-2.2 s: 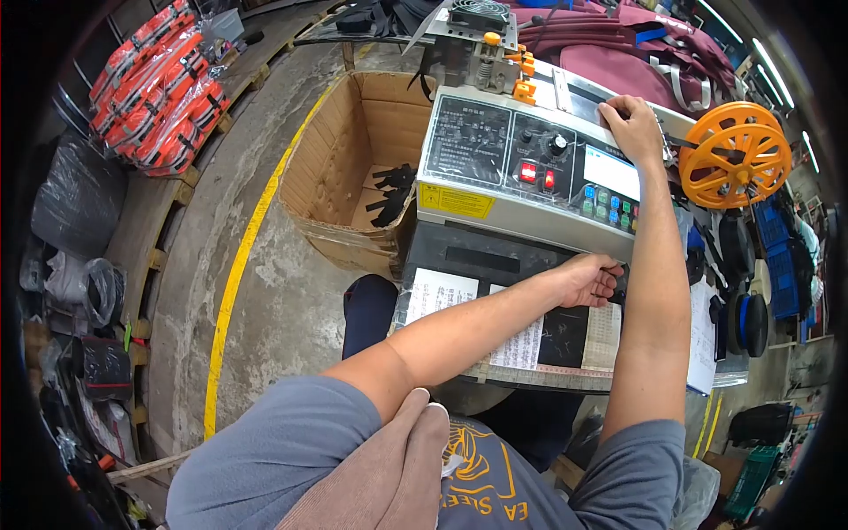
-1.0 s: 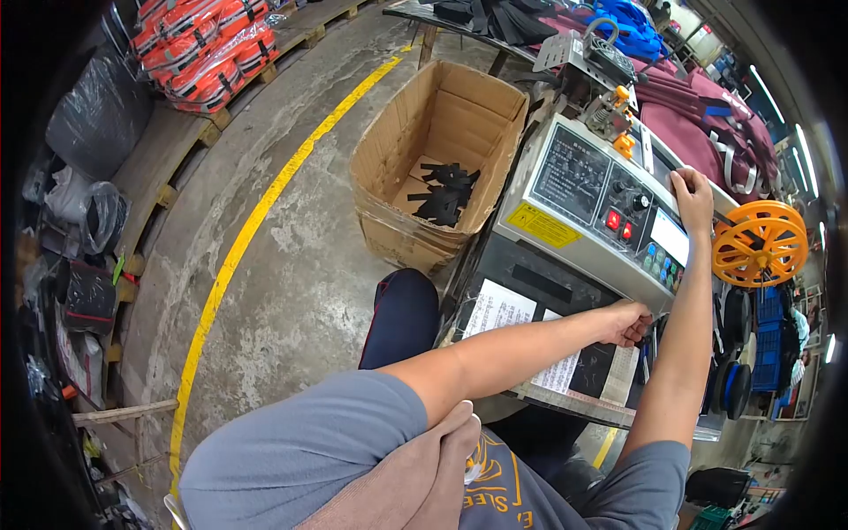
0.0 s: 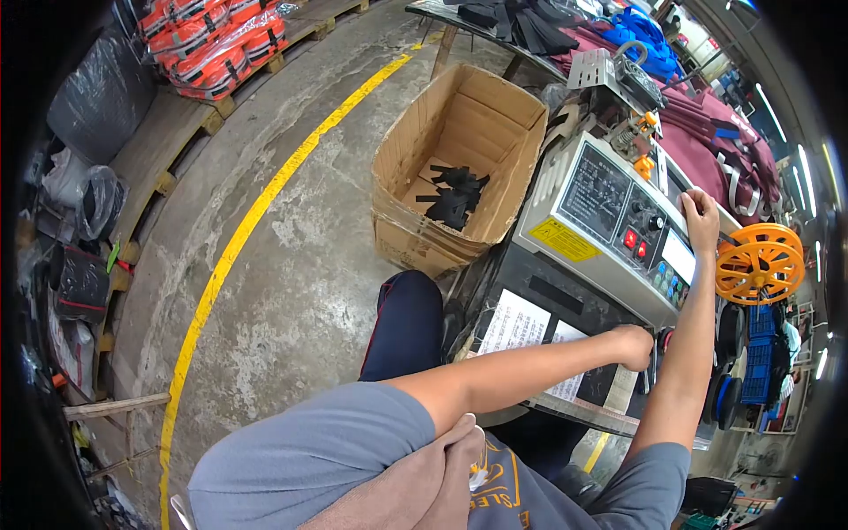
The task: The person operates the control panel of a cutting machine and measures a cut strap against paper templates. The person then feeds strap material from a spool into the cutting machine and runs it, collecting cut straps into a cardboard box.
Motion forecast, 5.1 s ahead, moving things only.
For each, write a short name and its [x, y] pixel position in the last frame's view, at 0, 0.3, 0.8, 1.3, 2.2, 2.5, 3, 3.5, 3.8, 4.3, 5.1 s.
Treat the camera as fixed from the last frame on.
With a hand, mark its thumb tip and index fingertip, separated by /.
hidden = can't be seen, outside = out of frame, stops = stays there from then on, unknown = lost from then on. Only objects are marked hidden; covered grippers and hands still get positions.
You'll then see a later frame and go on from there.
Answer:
left hand: [637, 361]/[633, 358] [601, 393]/[584, 386] [544, 137]/[536, 127] [543, 130]/[538, 126] [544, 100]/[534, 97] [513, 175]/[494, 165] [542, 457]/[543, 454] [616, 428]/[621, 423] [635, 409]/[635, 402] [640, 398]/[638, 390] [631, 401]/[632, 395]

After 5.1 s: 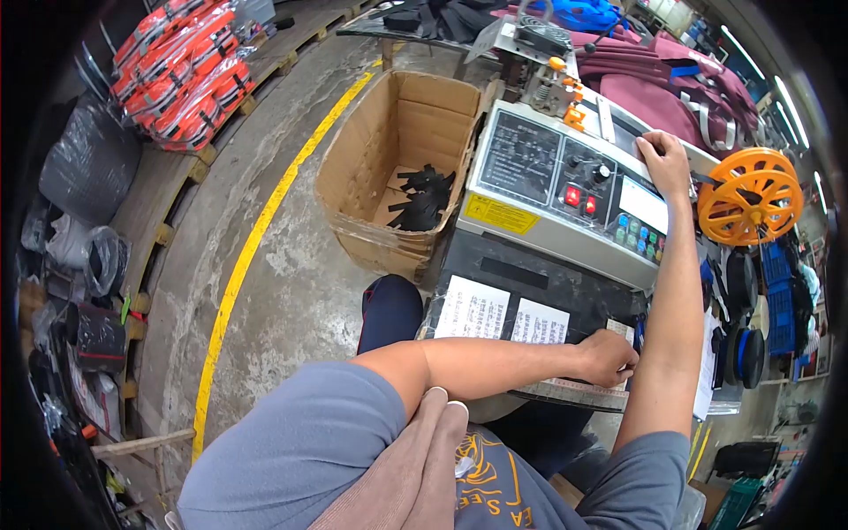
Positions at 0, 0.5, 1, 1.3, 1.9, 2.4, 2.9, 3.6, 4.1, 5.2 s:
left hand: [624, 375]/[625, 368] [623, 372]/[618, 367] [648, 370]/[663, 332] [644, 369]/[659, 342] [650, 363]/[664, 338] [650, 364]/[662, 338] [648, 370]/[658, 347] stops

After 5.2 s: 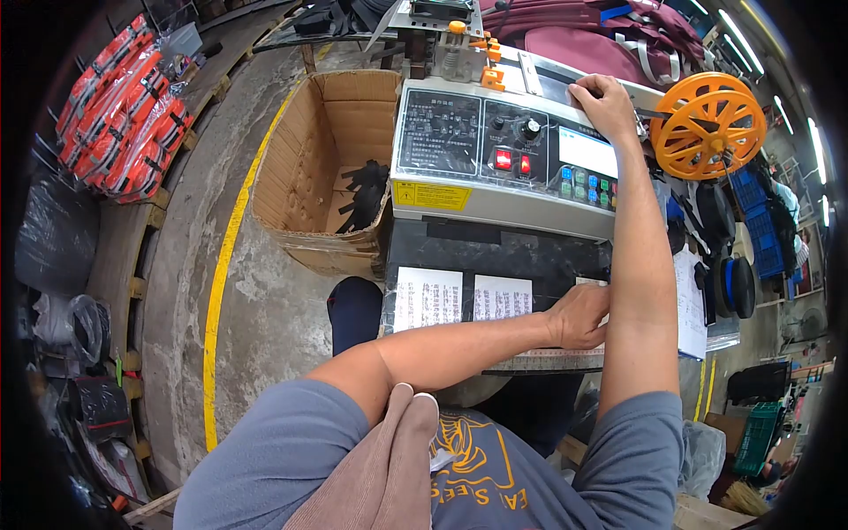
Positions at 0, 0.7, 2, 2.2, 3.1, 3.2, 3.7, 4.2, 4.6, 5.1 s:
left hand: [622, 325]/[633, 301] [622, 326]/[630, 305] [623, 329]/[627, 305] [625, 329]/[630, 301] [625, 329]/[640, 280] [625, 330]/[640, 282] [629, 333]/[636, 279] [629, 330]/[636, 279] [624, 309]/[638, 306] [605, 317]/[632, 329]

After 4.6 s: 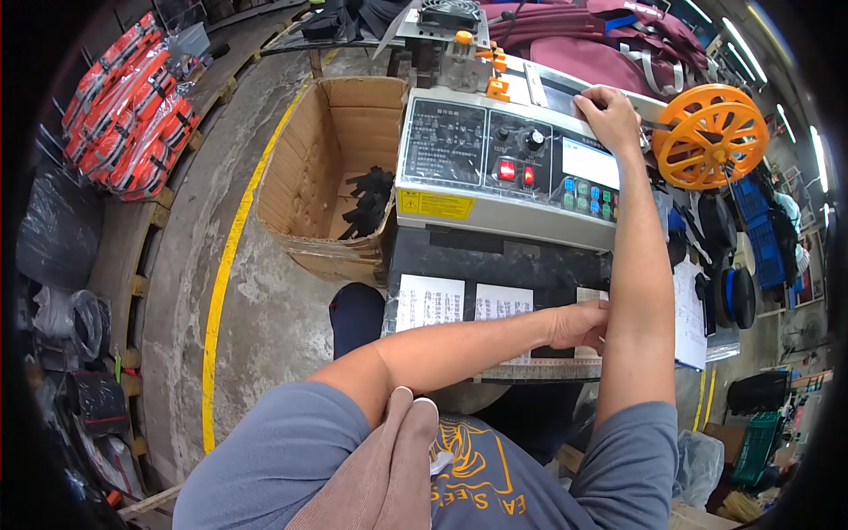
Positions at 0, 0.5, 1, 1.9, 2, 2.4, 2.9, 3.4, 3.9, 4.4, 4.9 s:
left hand: [624, 320]/[638, 316] [605, 327]/[632, 339] [612, 330]/[635, 334] [617, 325]/[634, 335] [618, 321]/[635, 330] [618, 303]/[634, 316] [618, 295]/[635, 311] [618, 284]/[633, 308] [615, 274]/[632, 299] [590, 234]/[624, 272] [587, 227]/[614, 259]

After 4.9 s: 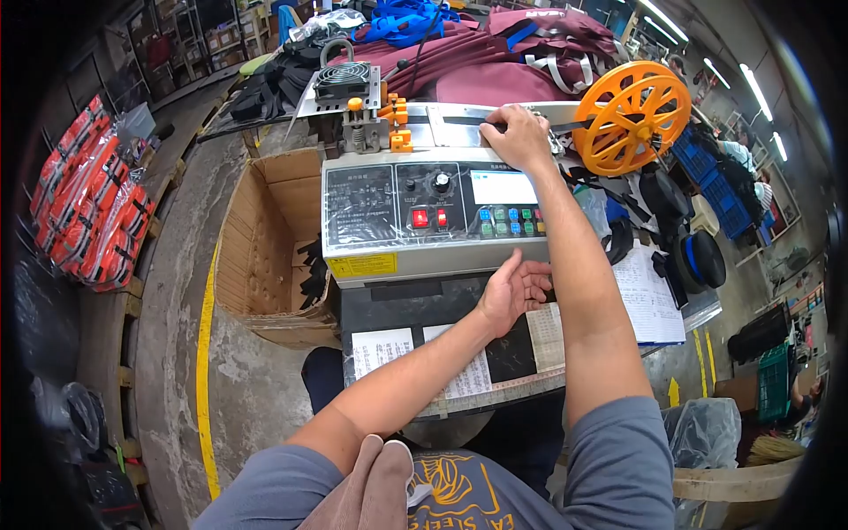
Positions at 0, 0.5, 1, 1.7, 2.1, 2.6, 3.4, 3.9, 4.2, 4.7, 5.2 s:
right hand: [485, 131]/[493, 116] [486, 126]/[496, 112] [486, 126]/[497, 112] [489, 124]/[503, 97] [489, 126]/[498, 108] [488, 128]/[496, 121] [488, 127]/[494, 123] [491, 122]/[499, 114] [489, 124]/[500, 114] [489, 129]/[494, 125] [489, 129]/[494, 127]

